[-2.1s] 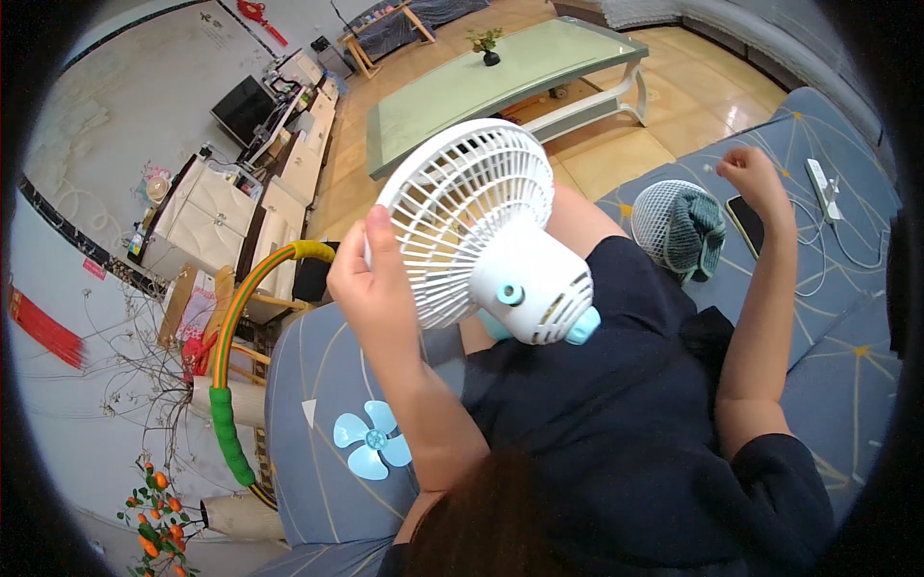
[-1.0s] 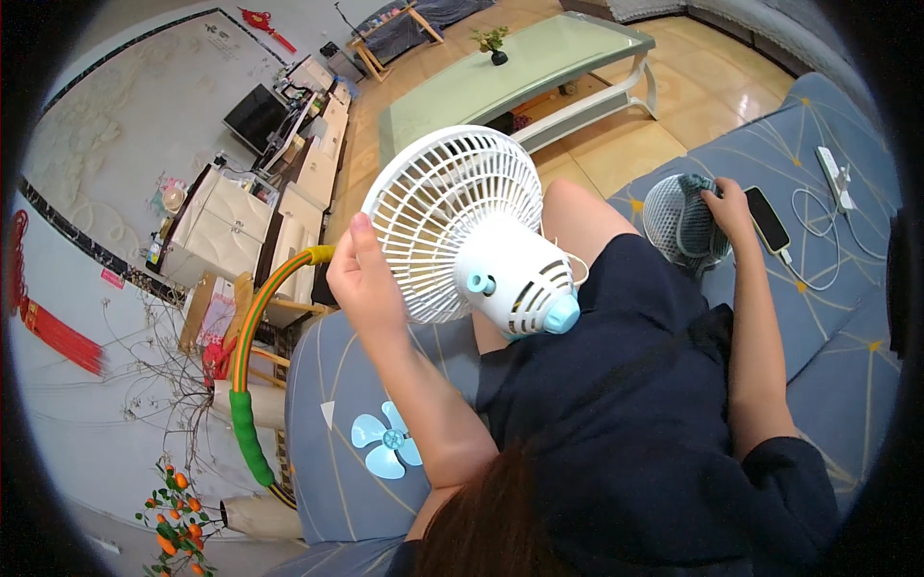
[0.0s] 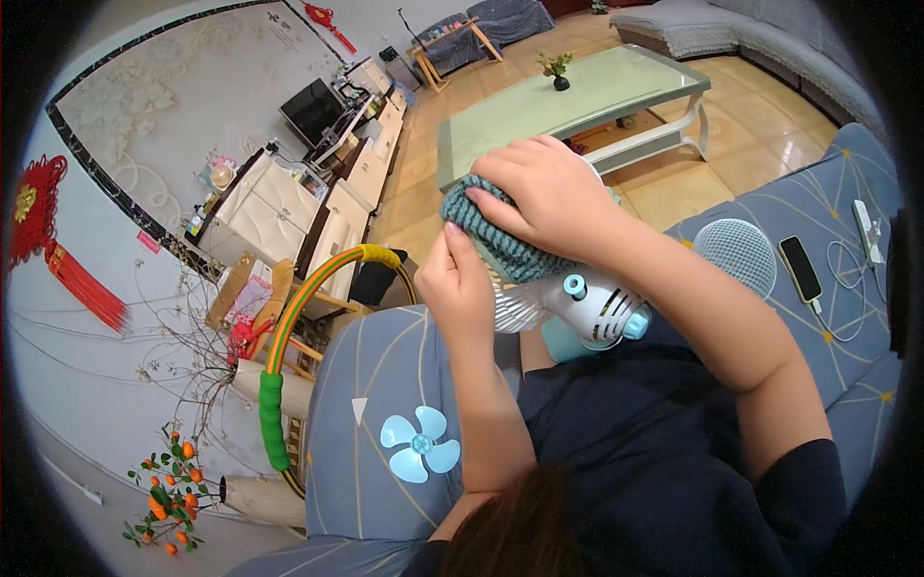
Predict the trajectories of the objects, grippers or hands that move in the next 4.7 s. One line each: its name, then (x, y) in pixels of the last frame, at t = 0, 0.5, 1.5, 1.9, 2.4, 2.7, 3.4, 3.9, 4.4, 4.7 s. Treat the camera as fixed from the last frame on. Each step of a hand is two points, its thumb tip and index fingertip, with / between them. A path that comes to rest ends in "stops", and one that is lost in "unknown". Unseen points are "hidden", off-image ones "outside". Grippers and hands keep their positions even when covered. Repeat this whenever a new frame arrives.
white and blue desk fan: (556, 288) (540, 273) (540, 270) (541, 271) (540, 271) (540, 271) (474, 317) (460, 343) stops
teal striped cleaning cloth: (498, 238) (555, 201) (586, 216) (593, 225) (594, 226) (596, 228) (656, 291) (645, 337) (640, 339) (668, 354)
left hand: (451, 225)/(469, 243) (417, 240)/(447, 248) (410, 233)/(447, 234) (411, 233)/(448, 231) unknown
right hand: (481, 199)/(488, 179) (529, 139)/(539, 159) (568, 159)/(553, 179) (583, 170)/(561, 187) (584, 171)/(563, 189) (583, 172)/(563, 191) (618, 272)/(596, 248) (612, 352)/(617, 329) (616, 324)/(630, 314) (702, 322)/(711, 313)

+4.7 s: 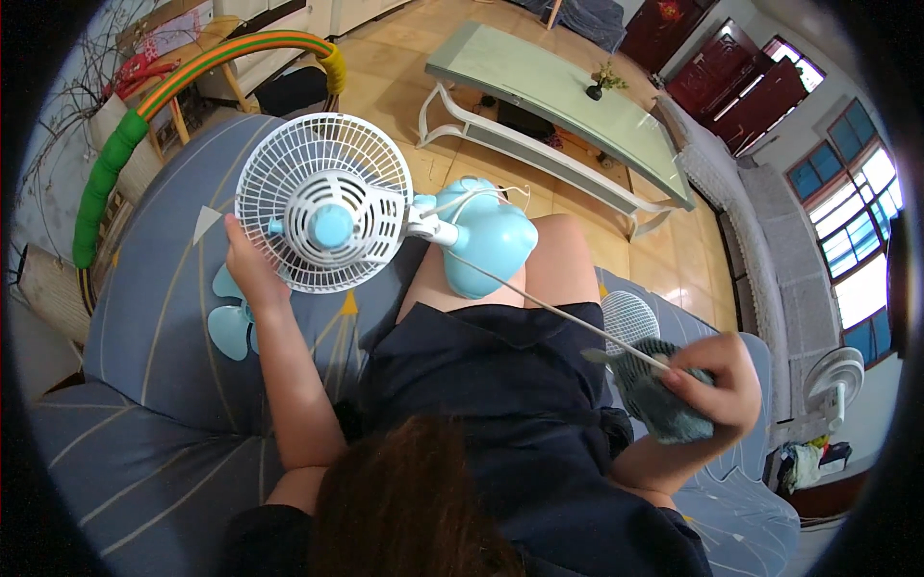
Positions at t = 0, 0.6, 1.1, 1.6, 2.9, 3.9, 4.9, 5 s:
white and blue desk fan: (370, 216) (328, 215) (264, 285) (255, 293) stops
teal striped cleaning cloth: (658, 392) (783, 454) (769, 455) (727, 373) (734, 351) (692, 338) (676, 335) (673, 339)
white power plug with cord: (595, 356) (824, 445) (808, 398) (756, 306) (727, 268) (676, 246) (682, 273) (683, 274)
left hand: (226, 219)/(255, 204) (200, 239)/(222, 233) (135, 251)/(159, 255) (124, 177)/(150, 161) (712, 287)/(711, 276) (667, 273)/(651, 286) (668, 305)/(649, 308) (669, 305)/(652, 308)
right hand: (670, 379)/(672, 376) (834, 479)/(830, 473) (802, 457)/(814, 444) (749, 358)/(746, 346) (738, 333)/(771, 315) (702, 298)/(725, 281) (689, 286)/(701, 284) (690, 287)/(703, 286)

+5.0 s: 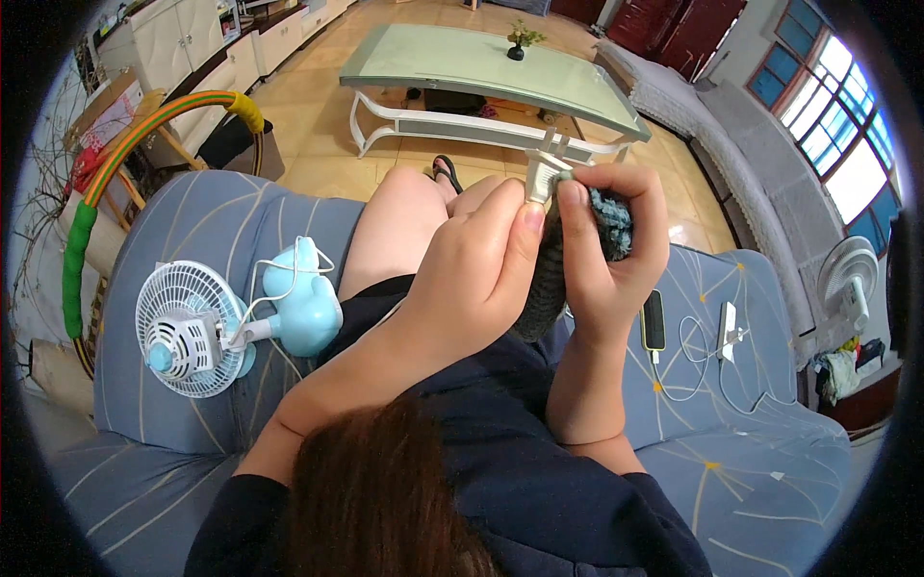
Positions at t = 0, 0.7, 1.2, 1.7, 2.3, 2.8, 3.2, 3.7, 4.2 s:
teal striped cleaning cloth: (566, 254) (556, 262) (510, 113) (492, 85) (476, 110) stops
white power plug with cord: (546, 172) (546, 167) (500, 58) (482, 52) (470, 89) (468, 93) stops
left hand: (537, 212)/(523, 223) (532, 211)/(514, 231) (494, 72)/(501, 90) (485, 57)/(492, 62) (467, 90)/(473, 92) (462, 95)/(468, 96) (465, 98)/(471, 98) (454, 86)/(467, 99) (458, 83)/(470, 102)
right hand: (565, 186)/(583, 179) (555, 195)/(566, 189) (510, 65)/(517, 60) (497, 60)/(500, 60) (480, 92)/(481, 93) (478, 89)/(479, 92) (477, 90)/(481, 92) (477, 86)/(479, 88) (472, 93)/(475, 92)

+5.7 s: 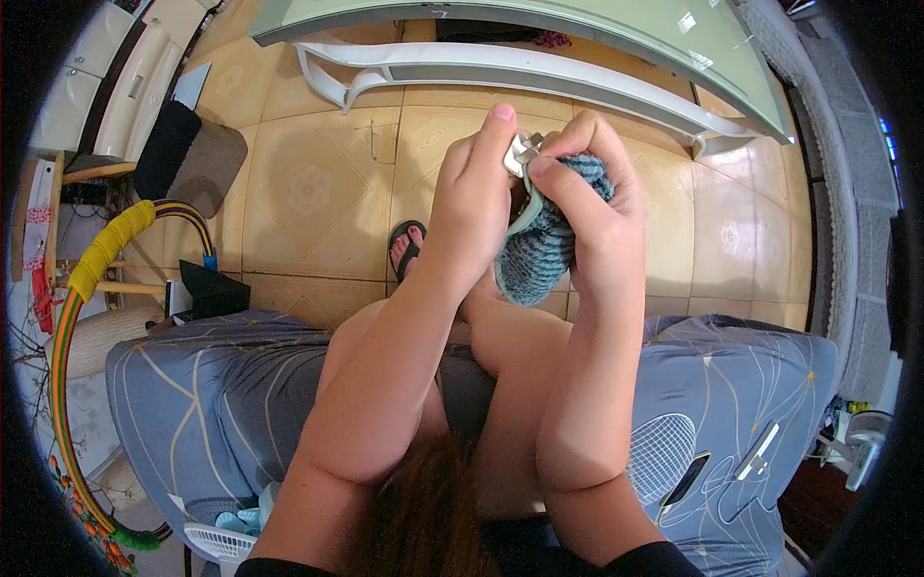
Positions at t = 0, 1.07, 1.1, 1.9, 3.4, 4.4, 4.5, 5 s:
teal striped cleaning cloth: (543, 231) (535, 226) (534, 225) (527, 225) (521, 229) (528, 232) (530, 232) (537, 218)
white power plug with cord: (520, 154) (513, 149) (514, 150) (519, 139) (511, 129) (517, 125) (518, 123) (527, 125)
left hand: (495, 100)/(522, 159) (484, 105)/(514, 164) (484, 105)/(513, 165) (484, 109)/(516, 167) (480, 94)/(500, 153) (498, 99)/(504, 150) (496, 100)/(506, 148) (499, 120)/(525, 112)
right hand: (536, 160)/(550, 164) (527, 155)/(540, 158) (528, 152)/(539, 155) (536, 140)/(550, 148) (530, 144)/(534, 148) (538, 146)/(534, 150) (543, 142)/(538, 148) (566, 135)/(563, 138)

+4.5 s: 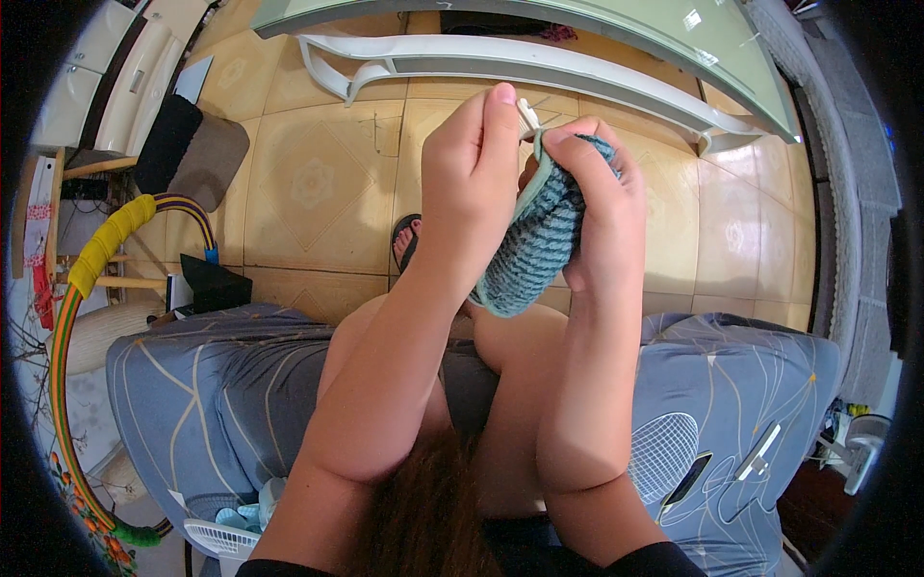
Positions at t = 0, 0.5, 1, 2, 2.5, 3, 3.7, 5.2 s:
white power plug with cord: (527, 115) (536, 118) (525, 133) (514, 131) (520, 135) (519, 133) (520, 133) (544, 120)
left hand: (504, 92)/(513, 141) (507, 112)/(534, 105) (495, 132)/(531, 113) (492, 104)/(525, 118) (498, 106)/(528, 121) (495, 108)/(523, 118) (491, 108)/(519, 117) (530, 102)/(530, 113)
right hand: (553, 135)/(547, 141) (576, 128)/(572, 131) (559, 129)/(559, 133) (551, 135)/(554, 139) (546, 139)/(555, 144) (537, 144)/(545, 150) (543, 140)/(550, 150) (553, 135)/(558, 140)

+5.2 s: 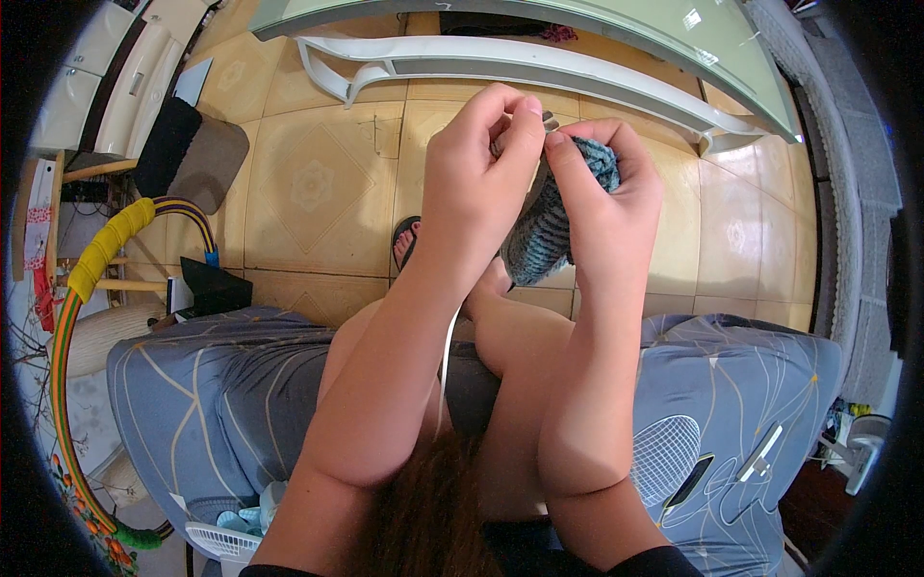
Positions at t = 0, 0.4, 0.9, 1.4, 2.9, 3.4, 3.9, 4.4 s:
teal striped cleaning cloth: (549, 215) (567, 206) (552, 211) (564, 206) (546, 199) (539, 215) (554, 205) (559, 196)
white power plug with cord: (544, 121) (551, 130) (548, 124) (550, 128) (520, 136) (514, 144) (488, 115) (550, 116)
left hand: (530, 104)/(530, 115) (538, 109)/(535, 125) (537, 109)/(539, 120) (539, 113)/(537, 120) (486, 98)/(512, 125) (480, 103)/(503, 132) (466, 97)/(512, 101) (535, 116)/(558, 139)
right hand: (554, 137)/(559, 142) (589, 126)/(594, 133) (557, 138)/(567, 143) (580, 132)/(587, 140) (545, 146)/(552, 132) (535, 154)/(541, 158) (572, 138)/(572, 139) (563, 131)/(567, 134)

